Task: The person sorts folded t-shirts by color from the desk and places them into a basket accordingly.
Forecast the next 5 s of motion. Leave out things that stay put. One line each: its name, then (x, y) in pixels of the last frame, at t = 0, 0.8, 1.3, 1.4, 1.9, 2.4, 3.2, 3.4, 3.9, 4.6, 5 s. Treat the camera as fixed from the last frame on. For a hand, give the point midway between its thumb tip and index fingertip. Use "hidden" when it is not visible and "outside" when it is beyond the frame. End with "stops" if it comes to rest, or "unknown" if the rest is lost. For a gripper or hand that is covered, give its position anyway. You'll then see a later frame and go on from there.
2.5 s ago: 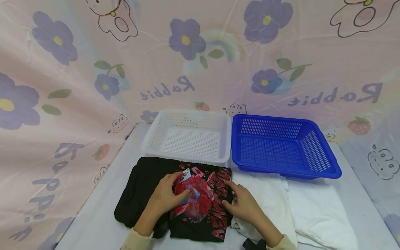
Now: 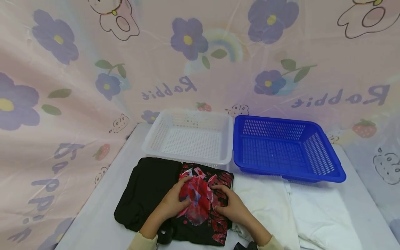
black t-shirt with red print: (202, 203) (201, 206) (201, 186) (202, 178) (200, 136) (200, 127) (194, 137) (194, 139) stops
left hand: (193, 189) (191, 193) (188, 174) (187, 167) (183, 129) (185, 119) (181, 129) (181, 132) (183, 138) (179, 132) (167, 129)
right hand: (215, 198) (216, 203) (219, 182) (219, 174) (215, 132) (212, 123) (206, 133) (205, 135) (206, 142) (208, 140) (202, 143)

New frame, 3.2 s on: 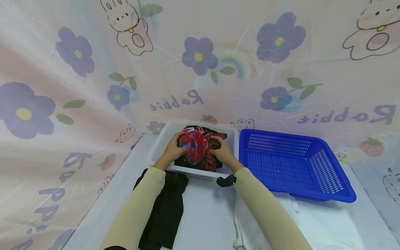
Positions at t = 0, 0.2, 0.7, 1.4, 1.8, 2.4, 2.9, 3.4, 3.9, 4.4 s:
black t-shirt with red print: (200, 148) (199, 149) (199, 149) (199, 150) (203, 158) stops
plain black t-shirt: (165, 210) (165, 210) (165, 210) (165, 210) (165, 210) (165, 210) (165, 210) (154, 211) stops
left hand: (187, 140) (187, 143) (188, 148) (184, 143) (174, 140) (145, 164) (137, 184) (140, 194) (144, 195) (149, 196)
right hand: (212, 144) (211, 147) (212, 154) (214, 152) (208, 155) (190, 181) (184, 193) (177, 202) (169, 206) (167, 204)

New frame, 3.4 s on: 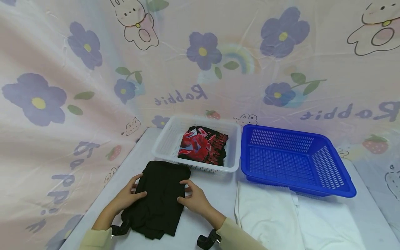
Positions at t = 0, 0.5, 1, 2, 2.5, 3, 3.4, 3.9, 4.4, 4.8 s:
plain black t-shirt: (159, 197) (158, 198) (159, 199) (159, 198) (159, 190) (175, 156) (192, 125) (201, 135) (201, 143) (200, 144)
left hand: (145, 185) (149, 186) (153, 187) (151, 185) (147, 176) (161, 142) (180, 109) (194, 120) (192, 137) (192, 141)
right hand: (180, 193) (172, 197) (170, 195) (168, 192) (171, 183) (187, 150) (203, 117) (211, 126) (214, 143) (214, 148)

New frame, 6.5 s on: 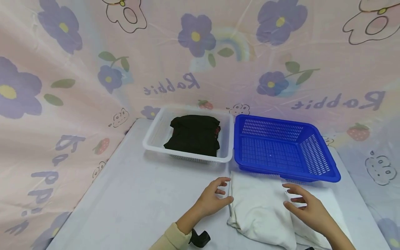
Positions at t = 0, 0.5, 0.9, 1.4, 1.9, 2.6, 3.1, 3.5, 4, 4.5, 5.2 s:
cream white t-shirt: (261, 210) (261, 210) (261, 208) (262, 208) (261, 209) (261, 211) (273, 197) (277, 171) (281, 145) (276, 143) (275, 150)
left hand: (234, 190) (239, 197) (243, 199) (247, 202) (246, 201) (244, 204) (250, 186) (255, 161) (263, 135) (263, 135) (264, 144)
right hand: (285, 195) (280, 200) (275, 203) (273, 200) (273, 200) (277, 211) (289, 196) (294, 170) (297, 139) (292, 138) (290, 146)

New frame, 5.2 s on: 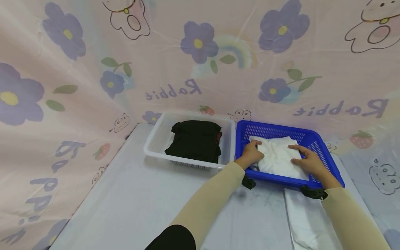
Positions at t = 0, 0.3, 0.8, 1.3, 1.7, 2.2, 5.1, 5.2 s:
cream white t-shirt: (278, 157) (278, 158) (276, 159) (274, 159) (270, 161) stops
left hand: (266, 150) (266, 152) (263, 155) (261, 157) (270, 148) (299, 174) (318, 215) (316, 210)
right hand: (292, 152) (292, 154) (293, 158) (294, 162) (305, 157) (321, 176) (338, 216) (337, 211)

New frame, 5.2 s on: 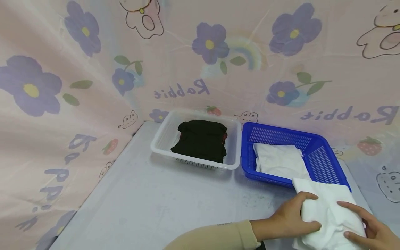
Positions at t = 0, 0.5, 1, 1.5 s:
bright white t-shirt: (329, 215) (318, 181) (298, 154) hidden
left hand: (323, 213) (309, 177) (286, 147) unknown
right hand: (343, 216) (332, 178) (314, 149) unknown

